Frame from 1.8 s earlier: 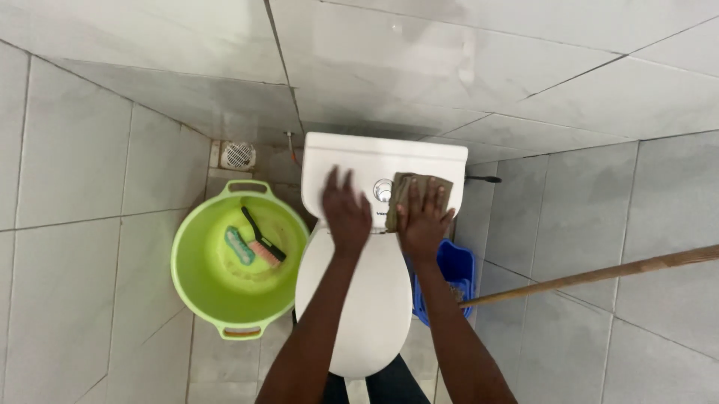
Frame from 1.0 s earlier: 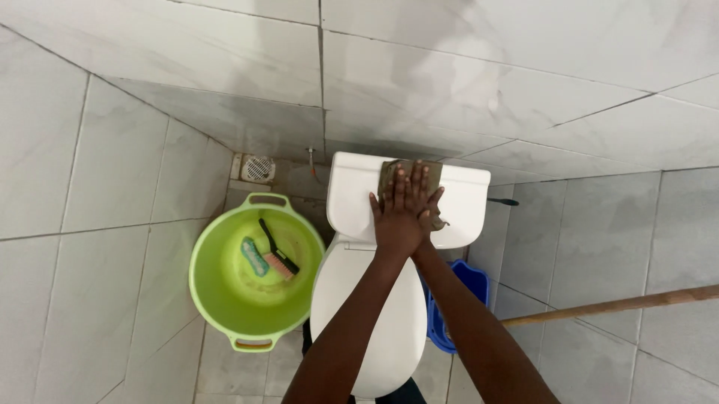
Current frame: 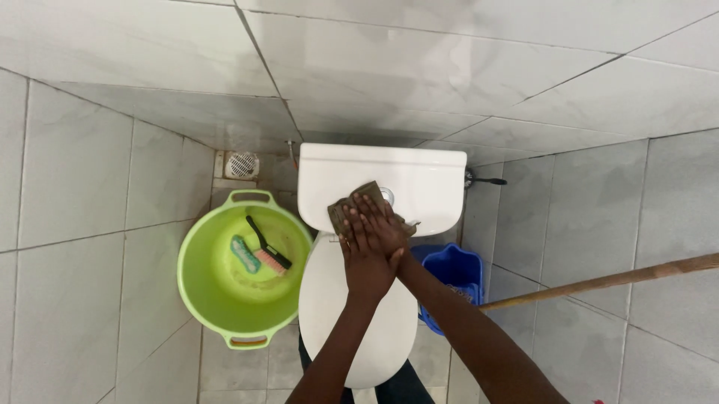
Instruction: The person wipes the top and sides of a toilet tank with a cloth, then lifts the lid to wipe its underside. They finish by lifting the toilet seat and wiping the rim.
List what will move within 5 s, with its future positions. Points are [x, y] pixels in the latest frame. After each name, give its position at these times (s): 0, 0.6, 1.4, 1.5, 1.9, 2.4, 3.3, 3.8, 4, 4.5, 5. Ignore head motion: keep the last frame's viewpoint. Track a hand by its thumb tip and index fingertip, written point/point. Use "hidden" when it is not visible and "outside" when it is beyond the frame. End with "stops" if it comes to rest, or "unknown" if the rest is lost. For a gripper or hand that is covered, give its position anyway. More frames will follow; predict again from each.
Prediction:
olive-brown cloth: [362, 210] [407, 210] [415, 188] [417, 189] [416, 186] [415, 195] [437, 175] [409, 216] [435, 188] [411, 209] [428, 194]
left hand: [392, 245]/[368, 216] [443, 265]/[415, 223] [354, 174]/[328, 152] [354, 175]/[327, 154] [354, 176]/[327, 155] [352, 175]/[326, 155] [354, 176]/[327, 155] [364, 186]/[348, 161] [365, 189]/[346, 162] [363, 186]/[346, 160] [359, 187]/[344, 161]
right hand: [350, 230]/[348, 203] [396, 233]/[401, 206] [409, 188]/[412, 183] [411, 189]/[414, 180] [411, 187]/[413, 184] [416, 195]/[412, 195] [437, 176]/[435, 172] [407, 213]/[408, 207] [428, 188]/[429, 181] [411, 208]/[409, 201] [420, 197]/[419, 189]

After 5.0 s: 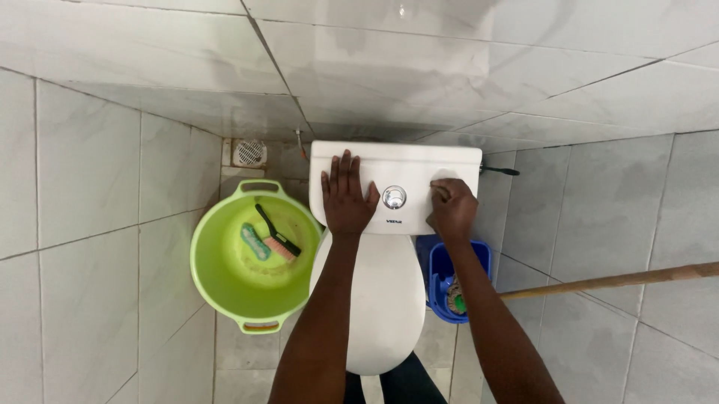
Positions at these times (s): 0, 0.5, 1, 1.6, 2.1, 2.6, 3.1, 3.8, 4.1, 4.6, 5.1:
olive-brown cloth: [440, 192] [425, 212] [428, 202] [443, 181] [462, 177] [463, 220] [424, 330] [442, 336] [469, 335] [470, 291] [460, 291]
white toilet lid: [367, 301] [367, 301] [367, 301] [367, 301] [367, 301] [367, 301] [367, 301] [374, 301] [393, 295] [388, 254] [384, 255]
white toilet seat: hidden hidden hidden hidden hidden hidden hidden hidden [389, 339] [386, 279] [382, 278]
left hand: [370, 184]/[355, 158] [372, 184]/[356, 158] [369, 181]/[354, 156] [366, 180]/[351, 156] [365, 181]/[351, 158] [368, 181]/[354, 158] [375, 178]/[361, 159] [305, 315]/[326, 317] [320, 302]/[341, 298] [341, 278]/[352, 264] [342, 277]/[349, 264]
right hand: [432, 194]/[431, 187] [427, 228]/[422, 215] [423, 203]/[418, 197] [438, 179]/[435, 169] [452, 170]/[473, 151] [474, 193]/[478, 188] [438, 308]/[432, 310] [455, 313]/[441, 315] [483, 315]/[472, 310] [487, 277]/[467, 268] [478, 274]/[457, 266]

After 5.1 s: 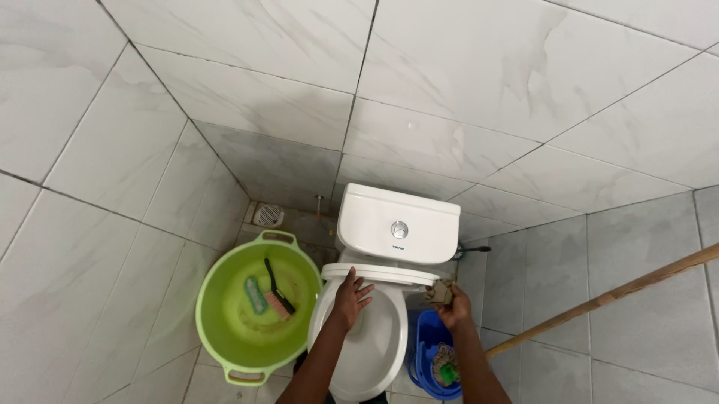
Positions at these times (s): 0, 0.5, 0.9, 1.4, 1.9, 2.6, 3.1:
olive-brown cloth: [440, 293] [441, 299] [440, 310] [430, 305] [432, 279] [424, 278] [425, 275]
white toilet lid: [381, 270] [382, 278] [385, 283] [390, 256] [389, 252] [385, 251] [385, 243]
white toilet seat: [381, 278] [382, 285] [386, 293] [392, 267] [388, 262] [385, 260] [383, 256]
left hand: [352, 268]/[354, 271] [347, 278]/[349, 281] [344, 284]/[344, 288] [357, 252]/[360, 255] [368, 261]/[351, 255] [369, 265]/[341, 253] [360, 277]/[333, 262]
right hand: [454, 277]/[439, 274] [455, 283]/[441, 280] [456, 294]/[445, 291] [441, 285]/[448, 274] [427, 271]/[439, 254] [422, 268]/[432, 249] [419, 270]/[435, 246]

